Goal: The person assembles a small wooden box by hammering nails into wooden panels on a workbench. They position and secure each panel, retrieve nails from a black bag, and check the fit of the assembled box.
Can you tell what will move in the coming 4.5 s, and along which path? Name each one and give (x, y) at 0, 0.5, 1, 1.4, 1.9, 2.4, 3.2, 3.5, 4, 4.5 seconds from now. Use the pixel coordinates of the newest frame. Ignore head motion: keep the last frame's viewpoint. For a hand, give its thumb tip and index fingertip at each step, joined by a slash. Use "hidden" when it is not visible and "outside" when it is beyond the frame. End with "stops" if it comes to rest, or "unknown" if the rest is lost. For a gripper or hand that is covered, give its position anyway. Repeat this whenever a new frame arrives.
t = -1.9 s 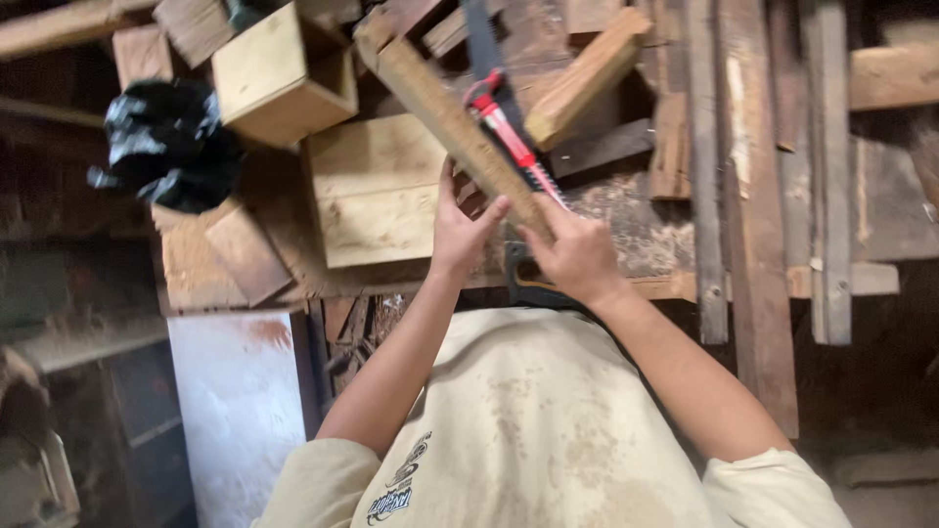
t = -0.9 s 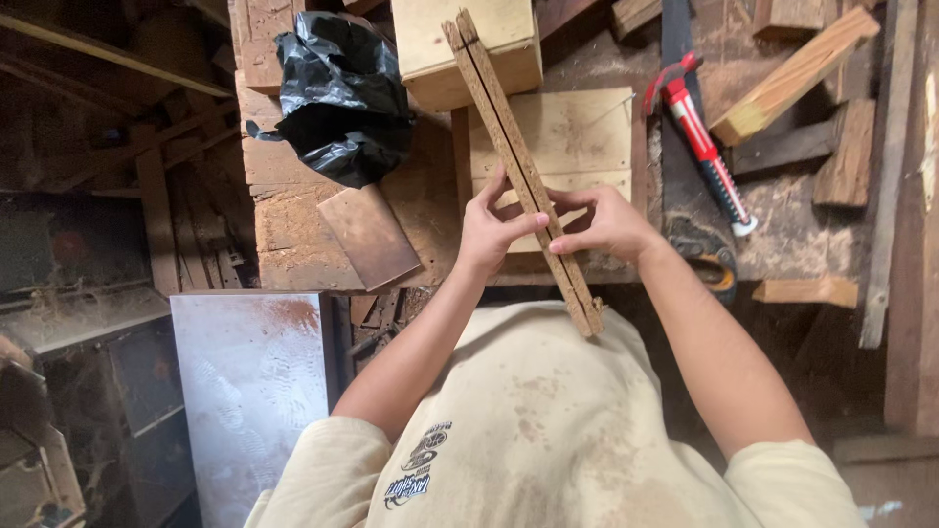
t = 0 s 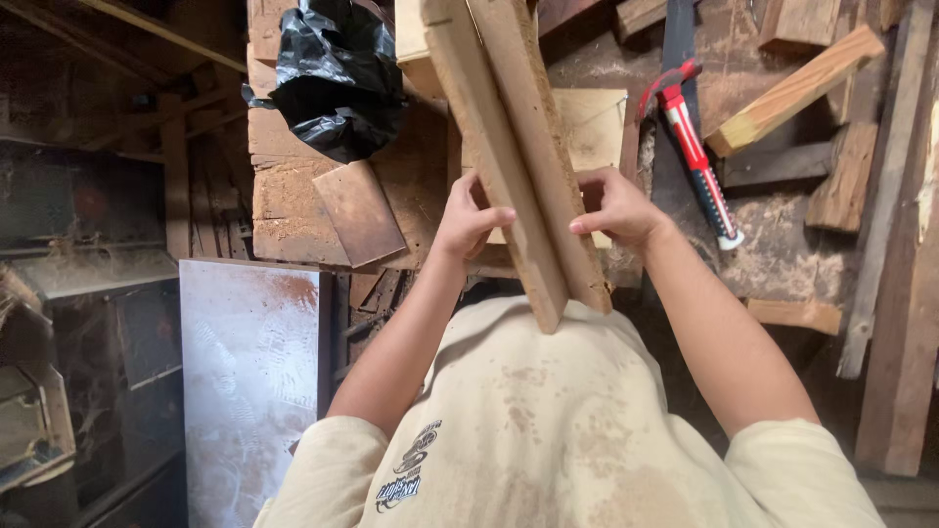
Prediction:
long particleboard strip with pale green face: (496, 161) (470, 148) (399, 185) (384, 185) (408, 195) (426, 197) (445, 196) (445, 191) (441, 197) (452, 182)
long brown particleboard strip: (546, 147) (589, 114) (642, 62) (613, 68) (613, 77) (612, 91) (627, 77) (626, 63) stops
small open-ended wooden box: (425, 51) (425, 51) (425, 51) (425, 51) (425, 51) (425, 51) (425, 51) (425, 51) outside (584, 15)
left hand: (507, 211)/(505, 165) (483, 194)/(494, 152) (421, 197)/(421, 174) (405, 197)/(412, 179) (416, 185)/(406, 172) (436, 187)/(416, 166) (455, 185)/(433, 165) (449, 194)/(433, 174) (444, 193)/(428, 182) (435, 154)/(447, 148)
right hand: (575, 226)/(556, 194) (612, 208)/(573, 177) (664, 119)/(643, 117) (660, 108)/(642, 122) (640, 131)/(643, 138) (626, 155)/(636, 153) (656, 146)/(679, 162) (626, 76)/(663, 82) outside (657, 83)/(644, 69)

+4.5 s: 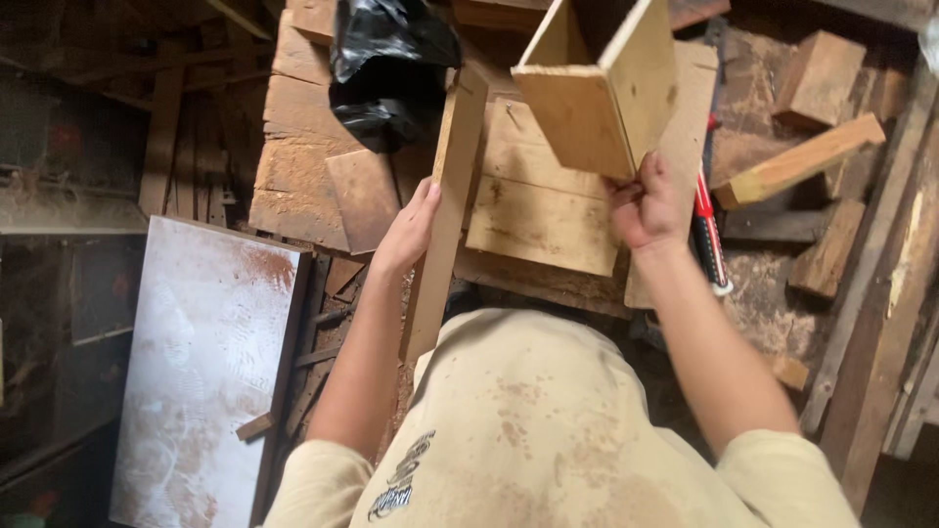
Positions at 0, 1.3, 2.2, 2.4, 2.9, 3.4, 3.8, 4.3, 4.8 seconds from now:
long particleboard strip with pale green face: (446, 213) (488, 211) (489, 212) (487, 211) (474, 216) (461, 239) (461, 239) (467, 223) (486, 221)
small open-ended wooden box: (599, 81) (576, 151) (580, 135) (576, 135) (564, 141) (551, 136) (548, 137) (552, 139) (576, 146)
left hand: (434, 184)/(445, 178) (496, 202)/(493, 161) (502, 211)/(491, 162) (514, 203)/(495, 155) (521, 192)/(492, 121) (515, 187)/(485, 117) (510, 187)/(483, 119) (507, 196)/(481, 134) (512, 201)/(503, 137)
right hand: (654, 153)/(642, 137) (560, 225)/(630, 118) (562, 211)/(622, 101) (562, 212)/(617, 101) (556, 201)/(636, 127) (531, 221)/(597, 129) (544, 218)/(603, 124) (563, 169)/(609, 120) (610, 186)/(625, 133)

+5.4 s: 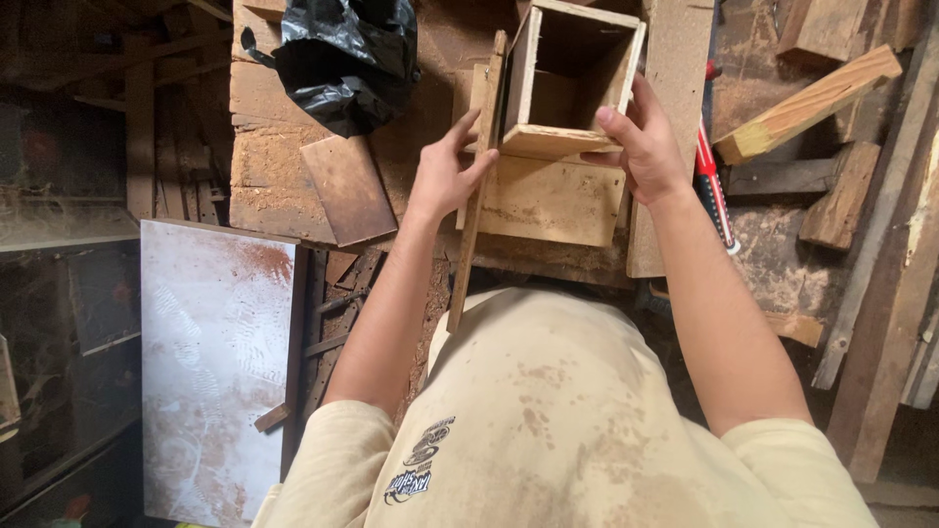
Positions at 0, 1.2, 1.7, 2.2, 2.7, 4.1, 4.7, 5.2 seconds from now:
long particleboard strip with pale green face: (477, 179) (335, 73) (444, 172) (484, 184) (509, 203) (478, 154) (489, 160) (498, 161)
small open-ended wooden box: (572, 81) (605, 77) (612, 81) (615, 88) (612, 105) (575, 107) (581, 117) (580, 125)
left hand: (492, 150)/(473, 104) (373, 117)/(336, 104) (467, 219)/(471, 218) (467, 216)/(473, 192) (478, 264)/(485, 211) (475, 259)/(489, 176) (470, 262)/(500, 186) (472, 257)/(503, 192)
right hand: (596, 113)/(621, 66) (659, 95)/(662, 55) (660, 98)/(666, 59) (660, 110)/(669, 66) (654, 132)/(662, 89) (596, 157)/(615, 105) (625, 95)/(640, 58) (595, 78)/(609, 43)

